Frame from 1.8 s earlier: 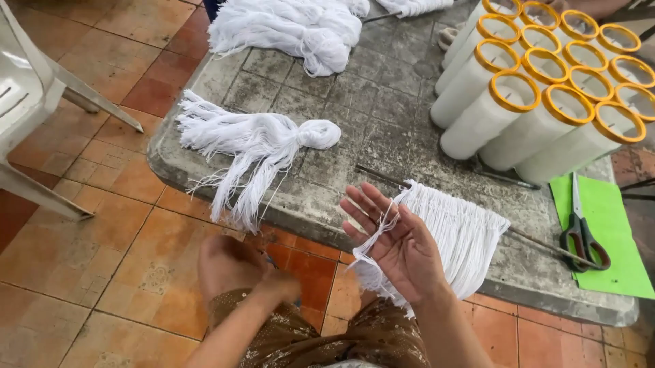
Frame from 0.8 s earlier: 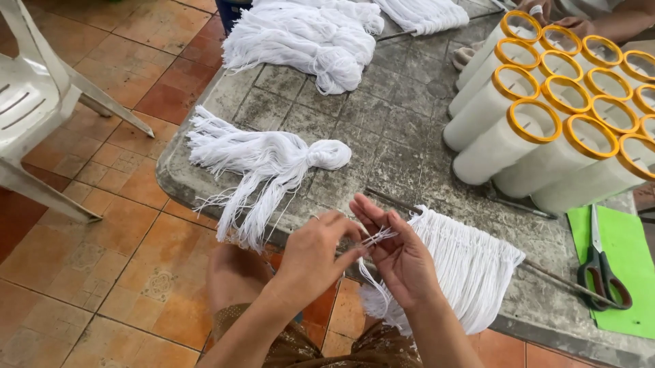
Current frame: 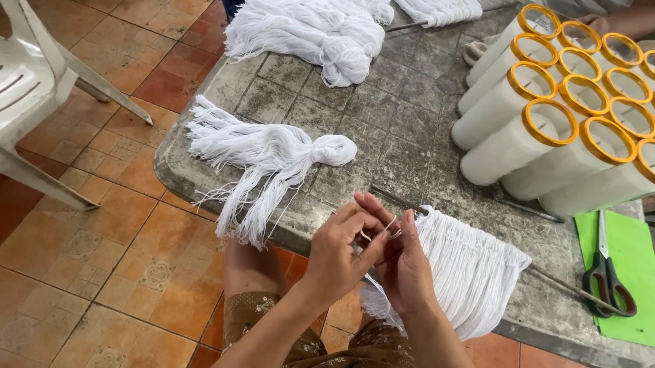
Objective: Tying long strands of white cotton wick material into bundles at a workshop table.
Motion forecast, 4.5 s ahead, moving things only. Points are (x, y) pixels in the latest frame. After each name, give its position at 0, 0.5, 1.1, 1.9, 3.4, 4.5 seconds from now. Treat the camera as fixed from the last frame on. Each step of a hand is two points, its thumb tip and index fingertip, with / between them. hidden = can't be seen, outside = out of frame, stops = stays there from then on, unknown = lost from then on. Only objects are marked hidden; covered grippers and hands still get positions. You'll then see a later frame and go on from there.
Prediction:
small bunch of looped white wicks: (387, 229) (385, 240) (368, 190) (422, 340) (418, 264) (421, 268)
white wick strand: hidden hidden hidden (370, 285) (322, 213) (326, 218)
left hand: (391, 244)/(383, 231) (345, 178)/(347, 169) (318, 195)/(322, 159) (310, 173)/(322, 150) (308, 223)/(303, 222) (310, 219)/(304, 221)
right hand: (408, 210)/(364, 197) (418, 202)/(390, 198) (343, 200)/(345, 185) outside (336, 212)/(346, 213) (341, 215)/(351, 216)

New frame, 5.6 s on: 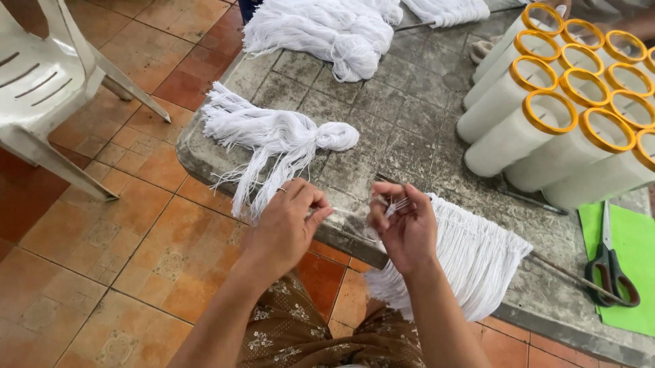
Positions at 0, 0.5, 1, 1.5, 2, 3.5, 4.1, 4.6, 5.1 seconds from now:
small bunch of looped white wicks: (389, 213) (454, 249) (460, 232) (380, 223) (415, 240) (400, 229) (397, 235) (403, 225) (383, 244)
white wick strand: (350, 216) (420, 243) (376, 248) (354, 241) (336, 292) (379, 252) (372, 238) (376, 253) (365, 266)
left hand: (330, 211)/(320, 215) (386, 257)/(408, 254) (324, 220)/(324, 221) (353, 262)/(354, 269) (382, 253)/(386, 239) (390, 245)/(383, 242) (362, 227)/(353, 216) (376, 241)/(374, 234) (368, 236)/(366, 224)
right hand: (408, 190)/(385, 189) (427, 225)/(439, 217) (433, 220)/(457, 199) (355, 231)/(352, 226) (387, 253)/(386, 245) (396, 233)/(389, 238) (385, 240)/(387, 253) (404, 232)/(385, 239) (375, 258)/(376, 258)

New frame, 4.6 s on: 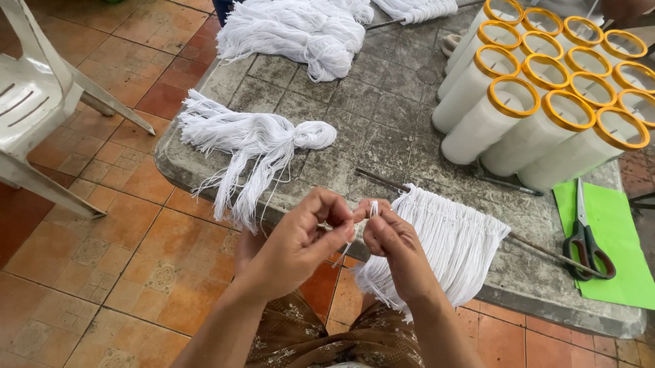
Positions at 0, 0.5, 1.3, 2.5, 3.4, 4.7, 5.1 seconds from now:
small bunch of looped white wicks: (374, 212) (355, 231) (366, 229) (346, 220) (343, 233) (339, 206) (382, 310)
white wick strand: (348, 240) (339, 254) hidden hidden hidden hidden hidden
white wick strand: hidden hidden hidden hidden hidden (324, 181) (344, 255)
left hand: (345, 228)/(343, 220) (343, 226)/(337, 213) (369, 223)/(358, 196) (295, 178)/(297, 144) (291, 179)/(296, 151) (291, 176)/(297, 154) (284, 161)/(303, 128)
right hand: (375, 218)/(358, 227) (349, 246)/(350, 246) (395, 200)/(358, 189) (382, 170)/(357, 166) (320, 173)/(324, 174) (330, 172)/(341, 164) (488, 298)/(501, 305)

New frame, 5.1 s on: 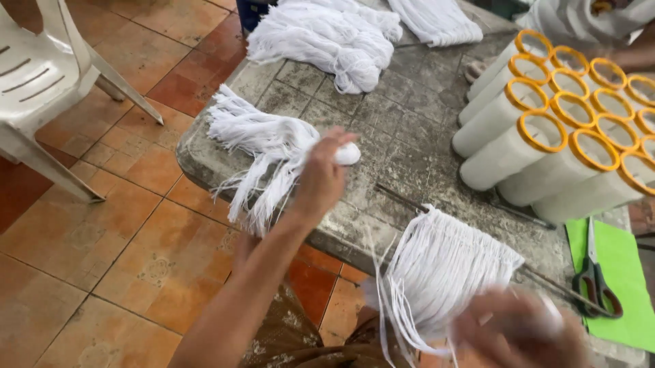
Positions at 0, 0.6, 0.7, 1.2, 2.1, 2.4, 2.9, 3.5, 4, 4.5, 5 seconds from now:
small bunch of looped white wicks: (414, 332) (488, 276) (478, 272) (414, 255) (398, 238) (398, 240) (399, 244) (403, 243) (411, 236) (409, 234) (417, 229)
white wick strand: (377, 271) (420, 212) (401, 216) (336, 199) (376, 232) (375, 234) (372, 237) (377, 231) (378, 226) (382, 228) (386, 222)
left hand: (320, 168)/(342, 136) (339, 200)/(352, 196) (324, 201)/(329, 195) (329, 204)/(322, 199) (377, 235)/(373, 234) (376, 235)/(374, 236) (375, 232)/(372, 233) (380, 233)/(377, 233) (371, 233)/(371, 235) (381, 235)/(380, 236) (387, 239)/(393, 211)
right hand: (535, 334)/(542, 341) (509, 222)/(515, 225) (491, 216)/(499, 216) (344, 202)/(345, 188) (374, 237)/(369, 244) (369, 245)/(368, 248) (365, 252)/(364, 249) (371, 249)/(366, 244) (380, 241)/(374, 237) (385, 234)/(377, 235) (384, 234)/(386, 227)

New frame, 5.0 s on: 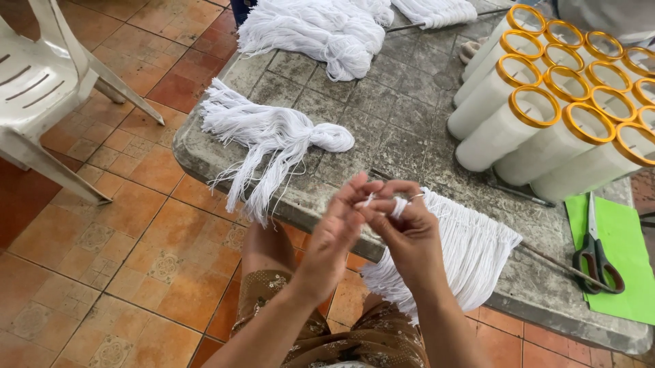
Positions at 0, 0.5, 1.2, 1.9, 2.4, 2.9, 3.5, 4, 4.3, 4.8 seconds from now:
small bunch of looped white wicks: (399, 209) (500, 199) (406, 228) (418, 225) (411, 224) (403, 228) (416, 226) (415, 227) (396, 226) (376, 248)
white wick strand: (366, 201) (371, 198) (300, 234) (390, 230) (386, 225) (374, 228) (380, 244) (379, 247) (373, 234) hidden
left hand: (363, 215)/(372, 190) (300, 201)/(302, 199) (355, 238)/(359, 240) (387, 236)/(380, 236) (386, 233)/(385, 227) (367, 223)/(365, 221) (381, 224)/(378, 229) (365, 232)/(358, 231) (374, 240)/(367, 238) (372, 231)/(367, 233)
right hand: (367, 214)/(369, 208) (474, 187)/(480, 190) (368, 248)/(365, 244) (389, 228)/(388, 222) (388, 236)/(387, 234) (386, 229)/(386, 242) (375, 235)/(376, 232) (387, 239)/(385, 234) (367, 246)/(361, 235) (391, 238)/(388, 261)

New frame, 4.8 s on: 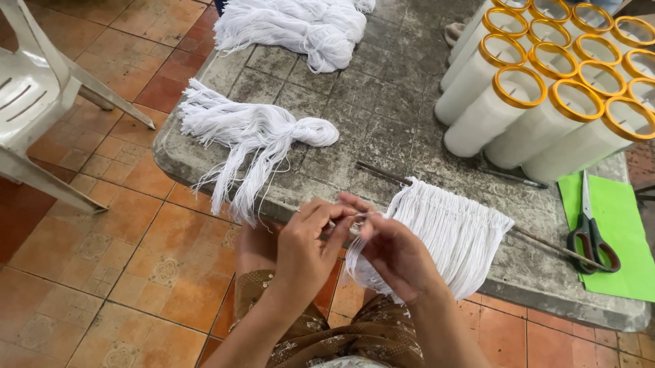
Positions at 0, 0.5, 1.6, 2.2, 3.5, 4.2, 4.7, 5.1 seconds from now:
small bunch of looped white wicks: (357, 243) (366, 228) (340, 174) (419, 280) (399, 211) (394, 236) (421, 213) (503, 223)
white wick strand: hidden hidden hidden (351, 250) (341, 196) (313, 195) (372, 208) (383, 210)
left hand: (354, 225)/(348, 228) (354, 239)/(351, 234) (297, 180)/(300, 144) (298, 152)/(312, 135) (299, 201)/(297, 195) (301, 192)/(296, 192) (349, 227)/(366, 223) (319, 217)/(315, 216)
right hand: (371, 232)/(371, 256) (386, 197)/(364, 203) (318, 183)/(315, 167) (471, 336)/(486, 330) (387, 179)/(380, 177) (310, 204)/(314, 187) (381, 199)/(384, 186) (468, 204)/(484, 188)

